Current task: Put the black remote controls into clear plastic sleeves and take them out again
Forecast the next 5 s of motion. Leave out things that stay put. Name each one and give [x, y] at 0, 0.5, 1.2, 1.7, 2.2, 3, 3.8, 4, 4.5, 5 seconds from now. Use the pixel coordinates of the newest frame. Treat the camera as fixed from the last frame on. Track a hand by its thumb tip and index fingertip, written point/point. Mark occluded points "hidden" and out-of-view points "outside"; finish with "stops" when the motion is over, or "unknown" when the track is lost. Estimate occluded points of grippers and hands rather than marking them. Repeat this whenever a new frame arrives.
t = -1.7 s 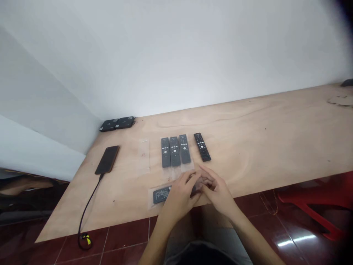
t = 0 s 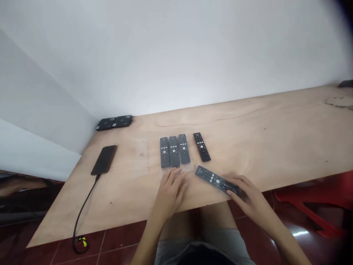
black remote control: [218, 183] [213, 178] [196, 158] [192, 150] [192, 145] stops
black remote control: [202, 146] [202, 146] [202, 146] [202, 146] [202, 146] [202, 146] [218, 177] [217, 187] [187, 191] [180, 189]
clear plastic sleeve: [221, 184] [215, 181] [197, 161] [193, 154] [193, 151] stops
left hand: [184, 183]/[188, 173] [192, 186]/[193, 170] [193, 190]/[195, 177] [193, 189]/[195, 177] [192, 189]/[195, 178] [192, 189]/[195, 181] [189, 187]/[194, 176] [193, 191]/[197, 178] [173, 198]/[176, 191] [170, 189]/[172, 185]
right hand: [231, 190]/[226, 182] [220, 190]/[217, 181] [198, 166]/[198, 163] [197, 171]/[193, 171] [200, 174]/[195, 169] [207, 172]/[200, 163] [230, 192]/[224, 186] [235, 198]/[227, 194] [207, 193]/[196, 193] [199, 183]/[189, 179]

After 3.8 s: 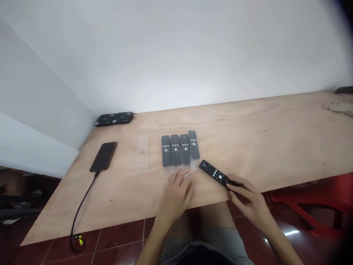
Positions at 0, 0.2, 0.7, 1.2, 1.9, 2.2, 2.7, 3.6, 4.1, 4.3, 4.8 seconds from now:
black remote control: [220, 177] [219, 187] [190, 189] [183, 187] [188, 187] [190, 187] [189, 186] [190, 187] [191, 188] [192, 188] [195, 188]
left hand: [191, 186]/[196, 175] [195, 190]/[199, 177] [175, 197]/[178, 190] [172, 188]/[173, 184] [183, 187]/[183, 182] [183, 195]/[184, 180] [169, 200]/[169, 185] [172, 200]/[172, 185] [184, 196]/[187, 182] [185, 196]/[188, 182] [156, 178]/[160, 171]
right hand: [231, 191]/[226, 186] [236, 197]/[229, 193] [209, 192]/[198, 192] [201, 182]/[191, 178] [195, 191]/[188, 178] [195, 191]/[188, 178] [197, 190]/[190, 177] [196, 193]/[190, 178] [195, 195]/[189, 181] [195, 195]/[189, 181] [199, 195]/[194, 183]

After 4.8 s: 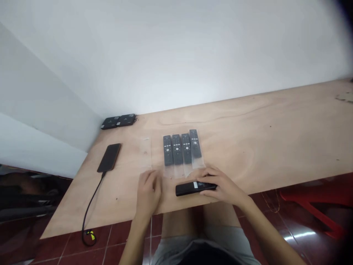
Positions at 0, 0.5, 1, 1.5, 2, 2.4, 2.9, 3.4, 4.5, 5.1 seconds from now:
black remote control: [196, 187] [203, 179] [209, 178] [208, 190] [207, 187] [202, 188] [196, 186] [184, 187] [203, 185] [232, 171]
clear plastic sleeve: [146, 155] [146, 170] [162, 184] [165, 180] [164, 184] [161, 192] [169, 197] [172, 194] [205, 185] [234, 173]
left hand: [159, 178]/[162, 171] [160, 186]/[163, 184] [182, 193]/[187, 191] [186, 191]/[189, 189] [183, 194]/[187, 181] [188, 197]/[191, 180] [191, 196]/[194, 175] [192, 191]/[196, 173] [196, 194]/[199, 184] [179, 183]/[180, 176]
right hand: [200, 194]/[196, 182] [207, 178]/[199, 173] [213, 185]/[207, 174] [214, 197]/[206, 183] [211, 193]/[204, 182] [209, 194]/[201, 181] [206, 188]/[199, 170] [210, 181]/[201, 171] [213, 189]/[203, 184] [235, 177]/[234, 172]

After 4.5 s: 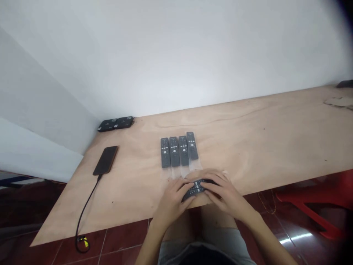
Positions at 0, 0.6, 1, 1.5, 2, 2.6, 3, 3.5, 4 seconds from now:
black remote control: [200, 187] [228, 172] [211, 156] [199, 144] stops
clear plastic sleeve: [202, 187] [230, 174] [213, 159] [201, 148] stops
left hand: [194, 196]/[195, 186] [176, 185]/[178, 178] [176, 185]/[178, 181] [174, 185]/[178, 181] [173, 184]/[177, 182] stops
right hand: [210, 191]/[200, 186] [231, 179]/[230, 174] [215, 165]/[212, 156] [204, 159]/[201, 152] [214, 167]/[208, 161] [201, 175]/[195, 167] [202, 174]/[198, 172] [202, 174]/[202, 175] [201, 177]/[199, 173]

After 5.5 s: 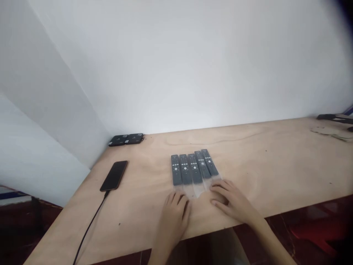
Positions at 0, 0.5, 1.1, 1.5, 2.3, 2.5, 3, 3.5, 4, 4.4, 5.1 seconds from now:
black remote control: [176, 169] [176, 169] [176, 169] [176, 169] [183, 198] [185, 198] [185, 210] [187, 211] [188, 213] [189, 215] [205, 208]
clear plastic sleeve: [177, 174] [177, 174] [177, 174] [177, 174] [188, 202] [192, 204] [194, 209] [195, 209] [195, 211] [196, 213] [198, 211]
left hand: [188, 204]/[191, 206] [188, 204]/[191, 205] [187, 202]/[190, 202] [184, 200]/[187, 199] [206, 243]/[215, 227] [186, 217]/[196, 205] [188, 217]/[189, 200] [188, 216]/[189, 200] [189, 218]/[191, 202] stops
right hand: [214, 201]/[210, 192] [214, 209]/[207, 189] [213, 211]/[206, 191] [212, 209]/[207, 192] [212, 230]/[205, 229] [216, 223]/[218, 231] [216, 205]/[216, 206] [217, 200]/[214, 208] [209, 204]/[205, 209] [205, 207]/[204, 209] [222, 200]/[221, 204]

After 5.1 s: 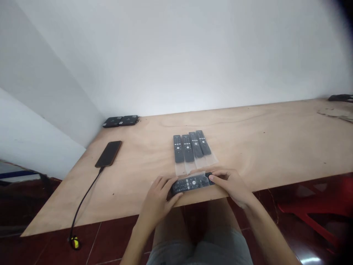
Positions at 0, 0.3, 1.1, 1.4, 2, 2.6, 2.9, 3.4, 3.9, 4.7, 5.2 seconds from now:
black remote control: [193, 183] [209, 179] [217, 179] [212, 180] [193, 185] [166, 176] [168, 166] [169, 152] stops
black remote control in clear sleeve: [179, 149] [179, 149] [179, 149] [179, 149] [179, 149] [179, 149] [179, 149] [179, 149] [179, 151] [196, 186] [179, 185]
clear plastic sleeve: [185, 185] [182, 185] [164, 183] [153, 182] [150, 171] [149, 159] stops
left hand: [179, 192]/[181, 178] [176, 192]/[179, 179] [162, 182]/[161, 185] [152, 176]/[156, 172] [155, 182]/[155, 177] [153, 171]/[154, 172] [155, 173]/[156, 175] [156, 174]/[156, 172] [162, 179]/[164, 166] [182, 192]/[184, 179] [174, 191]/[176, 178]
right hand: [209, 175]/[209, 179] [225, 172]/[225, 177] [227, 179]/[228, 175] [225, 186]/[220, 173] [204, 196]/[198, 183] [171, 199]/[166, 190] [171, 188]/[164, 177] [167, 173]/[165, 162] [174, 174]/[173, 162] [211, 194]/[201, 191] [211, 179]/[208, 175]

